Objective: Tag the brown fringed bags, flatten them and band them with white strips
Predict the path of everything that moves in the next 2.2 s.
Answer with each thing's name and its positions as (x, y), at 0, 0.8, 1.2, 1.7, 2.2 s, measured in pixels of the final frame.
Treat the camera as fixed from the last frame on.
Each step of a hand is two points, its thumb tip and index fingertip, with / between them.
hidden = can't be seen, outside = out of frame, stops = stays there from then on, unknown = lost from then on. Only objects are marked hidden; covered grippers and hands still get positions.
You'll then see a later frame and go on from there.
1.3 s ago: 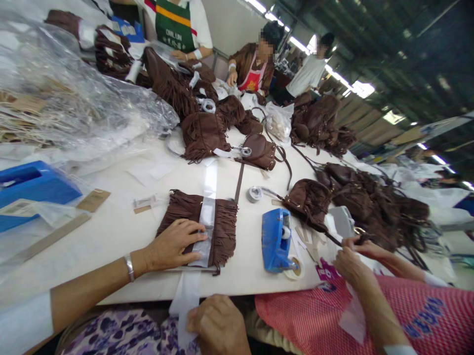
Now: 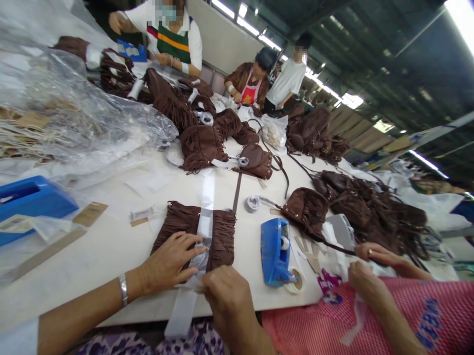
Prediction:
left hand: (193, 265)/(207, 251) (186, 262)/(200, 253) (182, 265)/(202, 246) (180, 266)/(197, 241) (179, 264)/(202, 240)
right hand: (202, 285)/(199, 291) (206, 234)/(204, 234) (205, 231)/(202, 233) (205, 232)/(205, 232) (206, 230)/(205, 229)

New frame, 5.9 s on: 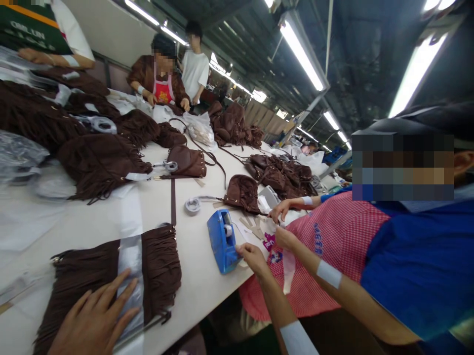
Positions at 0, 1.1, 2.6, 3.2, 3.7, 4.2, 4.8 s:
piece of clear tape: (236, 247) hidden (134, 269) hidden hidden hidden hidden

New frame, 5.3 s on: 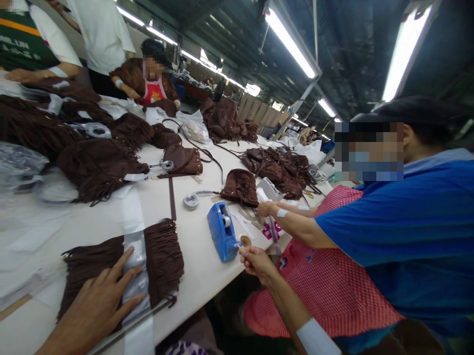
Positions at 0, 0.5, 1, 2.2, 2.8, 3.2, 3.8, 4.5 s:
translucent white banding strip: (136, 276) (131, 273) (126, 274) (128, 275) (127, 275) (129, 275) (128, 276) (133, 273)
piece of clear tape: (241, 250) (211, 266) (122, 265) (129, 257) hidden hidden hidden hidden
left hand: (137, 289)/(141, 272) (131, 296)/(138, 273) (130, 299)/(135, 276) (130, 296)/(134, 277) (129, 297)/(133, 281) (132, 297)/(134, 279) (134, 296)/(136, 278) (136, 297)/(142, 273)
right hand: (237, 248)/(242, 255) (207, 267)/(212, 272) (122, 263)/(124, 262) (128, 261)/(126, 260) (130, 259)/(132, 255) (130, 259)/(127, 258) (127, 264)/(127, 245) (152, 260)/(144, 248)

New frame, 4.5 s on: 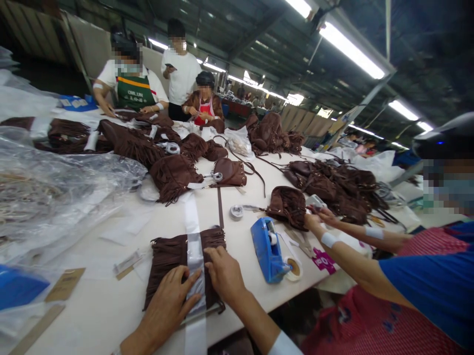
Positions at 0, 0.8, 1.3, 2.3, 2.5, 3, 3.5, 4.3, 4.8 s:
brown fringed bag: (187, 270) (190, 272) (193, 271) (193, 273) (192, 272) (193, 268) (189, 281) (186, 279) (185, 277)
left hand: (198, 294)/(202, 274) (186, 264)/(187, 242) (181, 286)/(175, 259) (188, 266)/(182, 242) (190, 264)/(181, 239) (188, 265)/(179, 240) (208, 234)/(207, 229) (211, 231)/(204, 234) (209, 231)/(204, 233)
right hand: (211, 264)/(205, 251) (224, 263)/(221, 249) (224, 267)/(228, 253) (210, 260)/(212, 238) (206, 259)/(208, 237) (211, 257)/(212, 236) (211, 225)/(209, 229) (206, 228)/(206, 218) (203, 230)/(202, 227)

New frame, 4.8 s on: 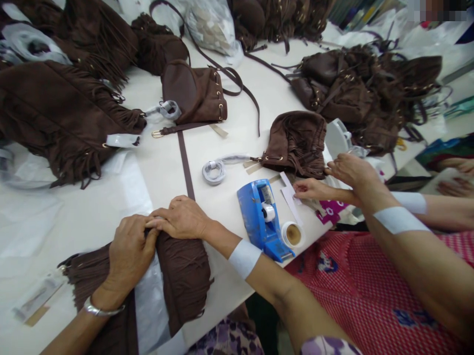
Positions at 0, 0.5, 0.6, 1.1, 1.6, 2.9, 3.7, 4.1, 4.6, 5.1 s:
brown fringed bag: (144, 286) (140, 301) (140, 302) (137, 302) (140, 307) (147, 290) (147, 289) (146, 275) (146, 276) (146, 285)
translucent white banding strip: (150, 294) (147, 324) (144, 302) (144, 300) (146, 316) (144, 301) (143, 295) (140, 279) (140, 280) (139, 289)
left hand: (160, 227)/(157, 227) (161, 255)/(160, 236) (169, 268)/(169, 251) (175, 262)/(175, 242) (154, 255)/(159, 231) (171, 222)/(172, 229) (168, 222)/(168, 224) (159, 222)/(160, 227) (142, 216)/(144, 224) (155, 219)/(156, 222)
right hand: (151, 226)/(152, 215) (190, 259)/(192, 245) (196, 263)/(194, 251) (196, 272)/(191, 259) (192, 265)/(180, 258) (183, 226)/(184, 218) (182, 224)/(180, 226) (186, 222)/(183, 221) (194, 223)/(192, 218) (164, 229)/(161, 229)

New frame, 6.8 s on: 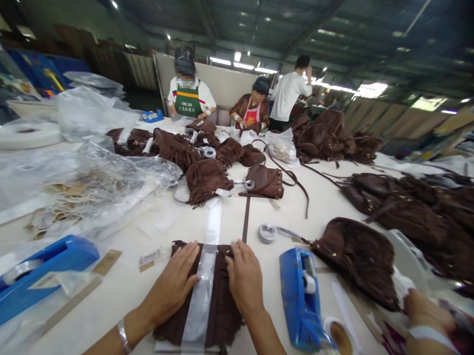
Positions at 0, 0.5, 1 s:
left hand: (195, 275)/(199, 249) (171, 286)/(174, 263) (159, 300)/(163, 295)
right hand: (231, 261)/(231, 247) (224, 296)/(226, 273) (224, 298)/(244, 281)

